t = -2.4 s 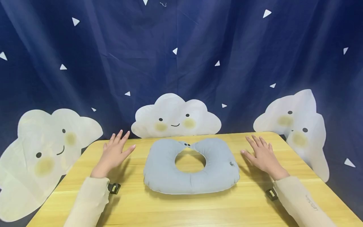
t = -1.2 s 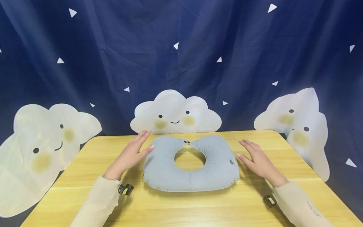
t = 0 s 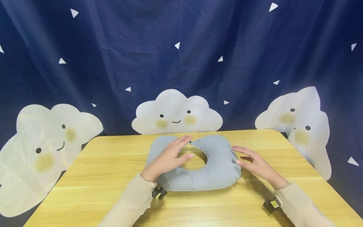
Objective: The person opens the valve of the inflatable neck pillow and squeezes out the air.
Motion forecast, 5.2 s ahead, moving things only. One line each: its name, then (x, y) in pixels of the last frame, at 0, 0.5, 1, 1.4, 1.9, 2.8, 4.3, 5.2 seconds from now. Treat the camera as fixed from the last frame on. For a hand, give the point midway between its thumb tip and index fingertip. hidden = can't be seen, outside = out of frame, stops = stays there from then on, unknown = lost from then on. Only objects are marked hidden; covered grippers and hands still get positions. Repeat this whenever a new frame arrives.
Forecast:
left hand: (192, 146) (209, 153) (225, 158) (231, 161) stops

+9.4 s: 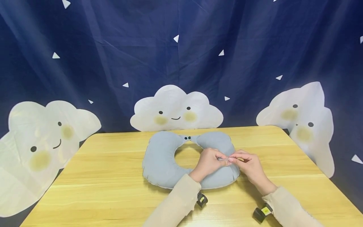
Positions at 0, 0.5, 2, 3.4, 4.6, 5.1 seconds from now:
right hand: (229, 159) (230, 157) (228, 162) (227, 163) (225, 165) (224, 166)

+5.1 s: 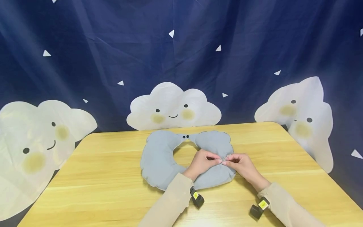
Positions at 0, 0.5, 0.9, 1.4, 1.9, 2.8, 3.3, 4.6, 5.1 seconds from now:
left hand: (221, 161) (221, 163) (221, 164) (220, 166) (219, 167) (219, 168) (221, 166) (219, 160) (206, 142)

